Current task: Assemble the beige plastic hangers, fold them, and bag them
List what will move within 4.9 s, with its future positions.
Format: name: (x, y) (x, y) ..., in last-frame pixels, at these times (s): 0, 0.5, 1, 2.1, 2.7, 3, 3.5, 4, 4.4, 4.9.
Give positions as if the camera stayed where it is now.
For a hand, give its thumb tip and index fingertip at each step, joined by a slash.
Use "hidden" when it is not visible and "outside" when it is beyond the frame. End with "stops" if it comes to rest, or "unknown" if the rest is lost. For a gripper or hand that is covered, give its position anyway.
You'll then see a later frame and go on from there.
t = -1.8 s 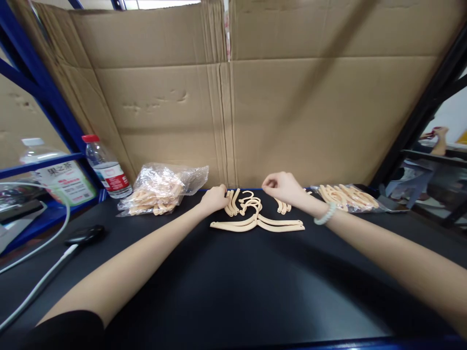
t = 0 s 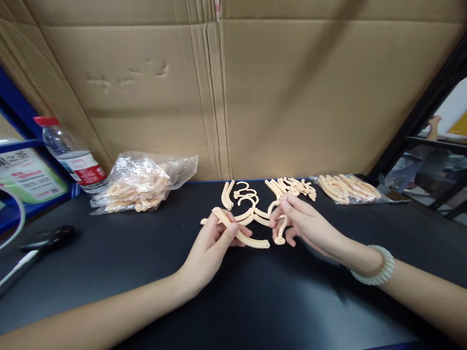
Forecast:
beige plastic hanger arm: (239, 234) (235, 228) (236, 229) (240, 239) (237, 236) (235, 232) (229, 223) (226, 220) stops
beige plastic hanger hook: (282, 226) (279, 214) (276, 215) (271, 217) (273, 216) (273, 216) (264, 213) (248, 209) stops
left hand: (241, 221)/(236, 225) (234, 219)/(231, 222) (242, 231)/(234, 226) (246, 240)/(246, 240) (245, 238)/(246, 238) (246, 231)/(238, 228) (260, 236)/(247, 227) (257, 231)/(249, 233) stops
right hand: (278, 200)/(280, 212) (269, 231)/(271, 214) (266, 231)/(263, 233) (265, 230)/(268, 235) (262, 230)/(269, 232) (258, 230)/(268, 231) (257, 228)/(257, 226) (279, 203)/(272, 204) (281, 192)/(276, 195) (297, 189)/(293, 188)

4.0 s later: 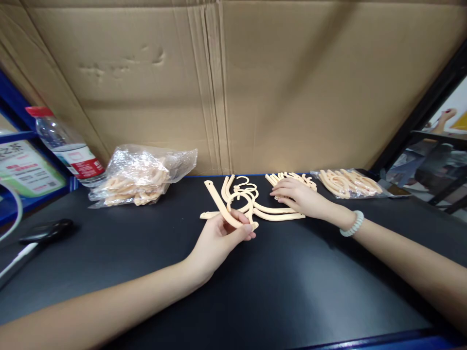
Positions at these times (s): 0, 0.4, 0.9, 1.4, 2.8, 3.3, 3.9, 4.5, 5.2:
beige plastic hanger arm: (225, 213) (225, 213) (225, 214) (223, 215) (228, 226) (228, 223) (226, 220) (227, 216) (225, 225)
beige plastic hanger hook: (248, 202) (248, 202) (249, 203) (248, 205) (246, 227) (246, 226) (244, 221) (252, 210) (249, 203)
beige plastic hanger arm: (273, 183) (278, 184) (277, 179) (260, 213) (274, 207) (275, 207) (277, 209) (280, 208) (275, 223)
left hand: (257, 224)/(249, 226) (257, 225)/(247, 225) (255, 227)/(248, 223) (256, 228)/(247, 225) (261, 239)/(256, 238) (259, 238)/(254, 236) (256, 235)/(253, 232) (259, 233)/(251, 233) (212, 217)/(207, 218)
right hand: (279, 197)/(271, 198) (281, 186)/(276, 189) (298, 181)/(294, 181) (271, 217)/(275, 220) (261, 229)/(260, 233) (261, 231)/(260, 236) (259, 233)/(258, 233) (256, 234)/(262, 235) (289, 220)/(291, 217)

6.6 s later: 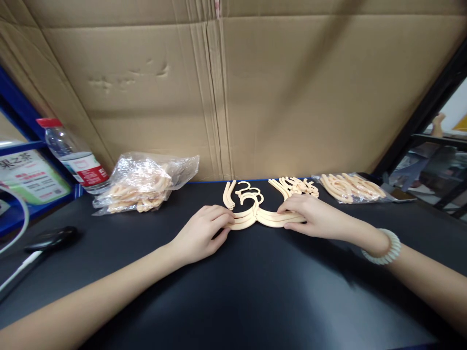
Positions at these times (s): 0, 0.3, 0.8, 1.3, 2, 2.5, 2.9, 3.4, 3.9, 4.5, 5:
beige plastic hanger arm: (225, 194) (225, 194) (225, 194) (225, 194) (217, 196) (211, 196) (213, 200) (245, 221) (238, 214) stops
beige plastic hanger hook: (247, 191) (247, 191) (247, 191) (247, 191) (255, 165) (291, 194) (287, 200) (277, 213) (274, 211) (286, 203) (285, 206)
left hand: (228, 227)/(236, 230) (227, 227)/(235, 227) (221, 215)/(227, 213) (224, 194)/(222, 192) unknown
right hand: (285, 223)/(279, 219) (286, 223)/(279, 218) (286, 210)/(284, 214) (270, 192)/(265, 194) (260, 167)/(258, 169) (287, 178)/(285, 185) (280, 197)/(282, 192) (271, 218)/(275, 206) (272, 229)/(267, 200) (275, 213)/(281, 212) (272, 222)/(273, 219)

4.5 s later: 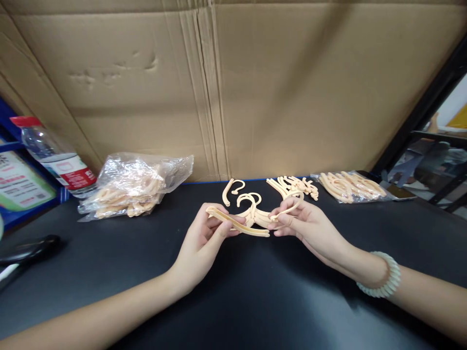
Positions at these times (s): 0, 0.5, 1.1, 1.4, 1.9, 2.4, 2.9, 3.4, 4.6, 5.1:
beige plastic hanger arm: (238, 226) (235, 226) (236, 229) (238, 235) (239, 238) (241, 240) (241, 241) (237, 235) (229, 235) (224, 233)
beige plastic hanger hook: (287, 209) (287, 211) (280, 206) (277, 209) (276, 211) (277, 212) (278, 214) (276, 215) (250, 223) (247, 223)
left hand: (234, 220)/(227, 217) (232, 224)/(226, 221) (233, 232)/(230, 226) (236, 240)/(236, 235) (237, 243)/(239, 235) (238, 244)/(240, 238) (240, 242)/(240, 235) (235, 226)/(227, 223) (257, 241)/(244, 230) (252, 236)/(239, 227)
right hand: (275, 218)/(281, 215) (271, 227)/(272, 223) (270, 225)/(268, 228) (269, 228)/(269, 232) (267, 230)/(268, 235) (268, 230)/(270, 234) (267, 231)/(272, 235) (269, 223)/(266, 236) (285, 201)/(280, 204) (302, 178)/(295, 181)

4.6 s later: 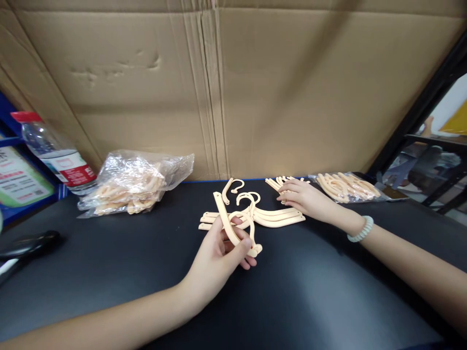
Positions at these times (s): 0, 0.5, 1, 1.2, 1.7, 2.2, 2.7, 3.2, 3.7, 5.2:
beige plastic hanger arm: (230, 230) (225, 228) (226, 223) (226, 223) (226, 224) (227, 226) (223, 224) (214, 219) (225, 229) (229, 228)
beige plastic hanger hook: (250, 220) (246, 219) (258, 218) (256, 220) (247, 227) (246, 231) (255, 221) (252, 204) (259, 202) (260, 202)
beige plastic hanger arm: (276, 187) (279, 186) (275, 197) (286, 193) (278, 218) (278, 221) (276, 220) (290, 213) (285, 225) (279, 223)
left hand: (257, 237)/(244, 226) (251, 232)/(238, 224) (254, 237)/(241, 233) (257, 240)/(242, 234) (257, 243)/(241, 237) (257, 247)/(243, 242) (257, 241)/(239, 237) (242, 221)/(228, 223) (214, 225)/(209, 221) (212, 229)/(221, 220)
right hand: (283, 200)/(278, 203) (300, 177)/(293, 180) (283, 210)/(284, 189) (278, 217)/(277, 200) (263, 240)/(257, 232) (259, 248)/(258, 242) (256, 250)/(256, 240) (275, 221)/(277, 218) (294, 224)/(297, 217) (291, 221)/(290, 219)

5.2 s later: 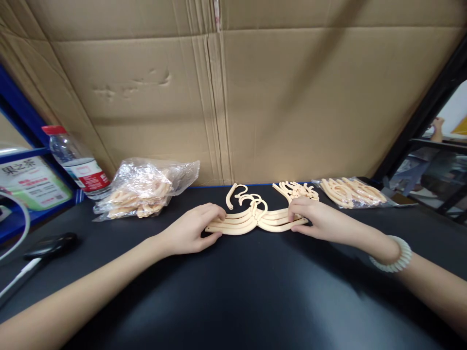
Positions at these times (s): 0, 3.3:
right hand: (295, 226)/(293, 224) (244, 188)/(240, 189)

